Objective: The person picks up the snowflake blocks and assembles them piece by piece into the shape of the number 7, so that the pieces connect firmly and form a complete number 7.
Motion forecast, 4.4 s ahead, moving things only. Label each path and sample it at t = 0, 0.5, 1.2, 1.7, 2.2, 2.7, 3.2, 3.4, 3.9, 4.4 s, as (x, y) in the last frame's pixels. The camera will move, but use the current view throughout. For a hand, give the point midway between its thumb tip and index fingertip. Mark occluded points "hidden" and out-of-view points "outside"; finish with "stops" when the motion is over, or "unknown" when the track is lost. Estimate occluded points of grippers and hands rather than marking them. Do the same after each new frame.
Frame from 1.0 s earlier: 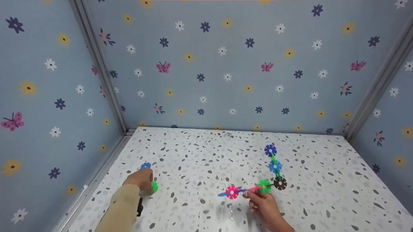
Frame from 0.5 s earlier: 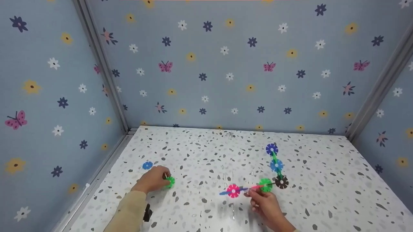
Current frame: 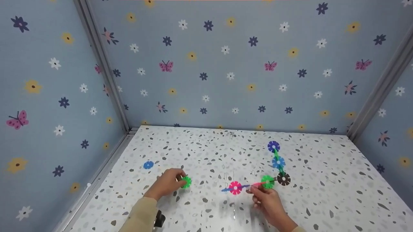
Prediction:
multicolored snowflake block assembly: (268, 182) (270, 182) (269, 182) (270, 178) (271, 181) (270, 183) (272, 182) (274, 183) stops
green snowflake block: (186, 182) (205, 188) (217, 191) (220, 192) (223, 196) (222, 196) (224, 191) (225, 190) (228, 190) (229, 189)
left hand: (182, 178) (202, 183) (214, 188) (217, 189) (220, 192) (219, 193) (202, 180) (181, 172) (149, 163) (143, 163)

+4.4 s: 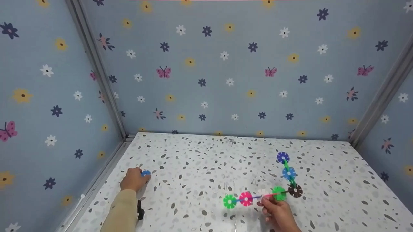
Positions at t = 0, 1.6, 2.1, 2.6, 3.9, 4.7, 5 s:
multicolored snowflake block assembly: (279, 193) hidden (277, 189) (278, 191) (284, 188) (278, 173) (274, 178)
green snowflake block: (230, 201) hidden (227, 195) (228, 196) (234, 202) (246, 213) (241, 206)
blue snowflake block: (146, 173) (205, 187) (216, 195) (217, 198) (228, 205) (240, 223) (235, 212)
left hand: (139, 173) (199, 182) (209, 193) (211, 194) (221, 203) (234, 220) (229, 210)

